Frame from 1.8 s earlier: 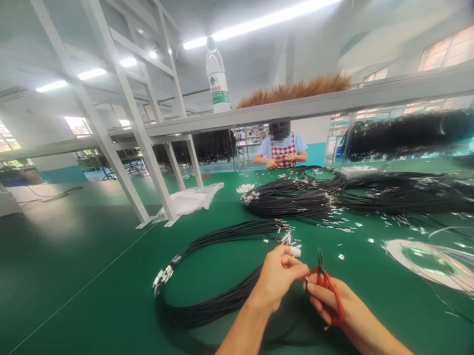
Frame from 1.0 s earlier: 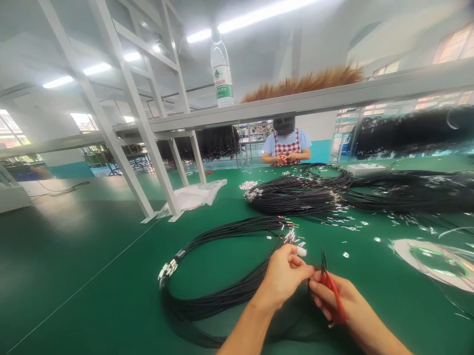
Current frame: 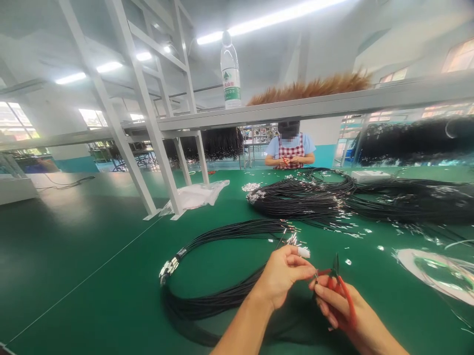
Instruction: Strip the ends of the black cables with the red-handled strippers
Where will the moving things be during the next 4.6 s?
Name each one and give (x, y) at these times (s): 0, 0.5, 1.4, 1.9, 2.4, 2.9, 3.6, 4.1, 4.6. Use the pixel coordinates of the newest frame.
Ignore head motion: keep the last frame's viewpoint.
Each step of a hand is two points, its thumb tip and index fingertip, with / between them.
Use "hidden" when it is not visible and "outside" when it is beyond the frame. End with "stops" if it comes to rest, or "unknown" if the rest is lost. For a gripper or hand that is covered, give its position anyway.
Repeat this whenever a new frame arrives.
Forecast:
red-handled wire strippers: (338, 283) (333, 287) (345, 292) (339, 291) (361, 289) (332, 263) (338, 269) stops
single black cable: (313, 296) (311, 290) (322, 298) (327, 295) (311, 303) (311, 303) (311, 303) (311, 303) hidden
single black cable: hidden hidden hidden hidden hidden (292, 256) (308, 259) (306, 266) (311, 267)
left hand: (323, 275)/(309, 259) (306, 277)/(305, 263) (313, 286)/(311, 273) (313, 286)/(321, 276) (285, 252)/(292, 252) (283, 267)/(293, 260) (295, 266)/(301, 266) (302, 269)/(310, 271) (308, 269)/(311, 278)
right hand: (313, 281)/(312, 291) (313, 279)/(319, 299) (364, 299)/(364, 316) (356, 291)/(360, 314) (359, 284)/(373, 299) (318, 254)/(325, 271) (318, 255)/(318, 267) (321, 256)/(321, 269) (320, 259)/(317, 267)

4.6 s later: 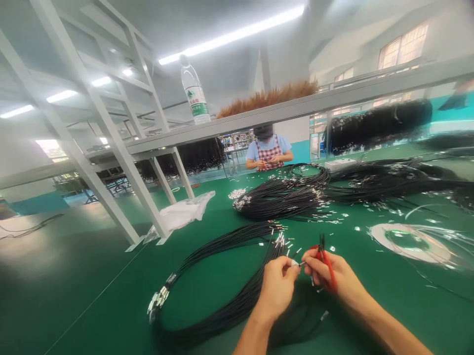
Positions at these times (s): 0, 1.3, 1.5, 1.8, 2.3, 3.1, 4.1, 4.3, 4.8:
red-handled wire strippers: (324, 261) (321, 265) (319, 268) (318, 265) (311, 284) (310, 281) (311, 281) (315, 280) (312, 267)
single black cable: (298, 265) (296, 264) (294, 264) (287, 256) (284, 255) (287, 256) (287, 258) (282, 255) (289, 262)
left hand: (296, 268)/(301, 276) (294, 264)/(295, 275) (295, 265)/(295, 274) (289, 256)/(289, 262) (287, 256)/(288, 257) (289, 259)/(290, 259) (291, 255)/(290, 264) (288, 252)/(282, 262) (295, 265)/(292, 260)
right hand: (304, 256)/(304, 264) (303, 260)/(304, 267) (302, 261)/(303, 270) (301, 258)/(304, 269) (292, 275)/(308, 297) (291, 275)/(308, 297) (292, 278)/(309, 295) (299, 279)/(317, 294) (289, 261)/(293, 276)

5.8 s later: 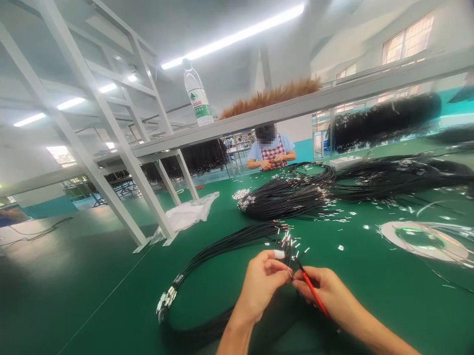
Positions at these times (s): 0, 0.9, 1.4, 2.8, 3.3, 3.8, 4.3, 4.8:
red-handled wire strippers: (309, 284) (314, 277) (327, 264) (329, 264) (336, 261) (317, 275) (310, 285) (309, 288)
single black cable: (292, 277) (298, 277) (298, 272) (300, 273) (299, 275) (296, 281) stops
left hand: (293, 275)/(286, 258) (300, 274)/(300, 277) (300, 277)/(299, 296) (295, 277)/(304, 282) (294, 281)/(302, 283) (293, 284)/(291, 266) (293, 280)/(291, 264) (293, 283)/(293, 268)
right hand: (292, 284)/(299, 291) (290, 280)/(300, 288) (304, 260)/(305, 267) (305, 263)/(307, 272) (312, 257)/(315, 264) (294, 272)/(303, 286) (288, 293)/(300, 303) (284, 293)/(298, 305)

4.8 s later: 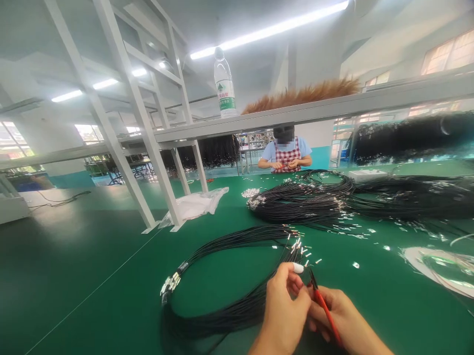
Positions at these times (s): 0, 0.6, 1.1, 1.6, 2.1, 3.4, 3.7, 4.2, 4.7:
red-handled wire strippers: (321, 300) (324, 298) (325, 294) (328, 294) outside hidden outside outside (367, 274)
single black cable: (308, 293) (302, 307) (303, 305) (309, 302) (331, 351) outside outside outside outside
left hand: (303, 291)/(304, 275) (292, 281)/(288, 268) (305, 285)/(294, 268) (306, 294)/(304, 279) (326, 347)/(329, 322) outside outside (313, 305)/(311, 304) (296, 282)/(302, 280)
right hand: (294, 300)/(306, 314) (299, 298)/(303, 310) (300, 295)/(307, 310) (306, 290)/(319, 313) outside unknown

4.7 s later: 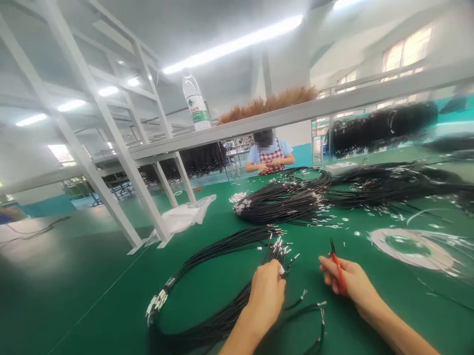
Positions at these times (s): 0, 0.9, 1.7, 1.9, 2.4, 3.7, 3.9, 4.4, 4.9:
single black cable: (287, 269) (305, 269) (308, 278) (309, 279) (310, 279) (309, 279) (307, 278) stops
left hand: (278, 283)/(284, 280) (303, 272)/(311, 280) (310, 277)/(310, 293) (315, 279)/(314, 289) (315, 279)/(313, 290) (310, 274)/(320, 297) (309, 274)/(319, 295) (313, 278)/(311, 289) (307, 279)/(312, 290)
right hand: (318, 258)/(322, 274) (312, 267)/(308, 269) (311, 268)/(308, 273) (313, 268)/(310, 274) (313, 267)/(312, 275) (313, 267)/(316, 280) (310, 266)/(311, 278) (324, 256)/(326, 264) (313, 270)/(318, 282)

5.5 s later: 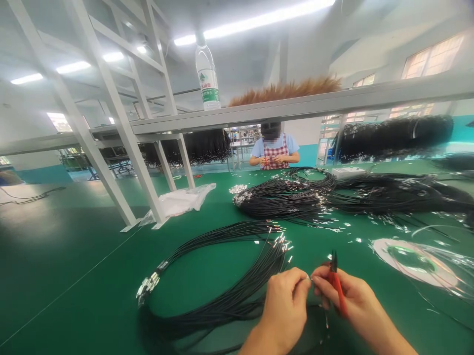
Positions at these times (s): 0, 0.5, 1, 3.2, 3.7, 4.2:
red-handled wire strippers: (335, 278) (379, 265) hidden (338, 283) (338, 284) hidden
single black cable: (310, 280) (288, 260) (304, 272) (303, 282) (306, 286) (308, 294)
left hand: (308, 278)/(312, 297) (298, 262)/(293, 278) (306, 278)/(305, 272) (302, 277)/(292, 265) (303, 279)/(298, 269) (287, 268)/(289, 265)
right hand: (313, 276)/(315, 285) (345, 255)/(348, 263) unknown

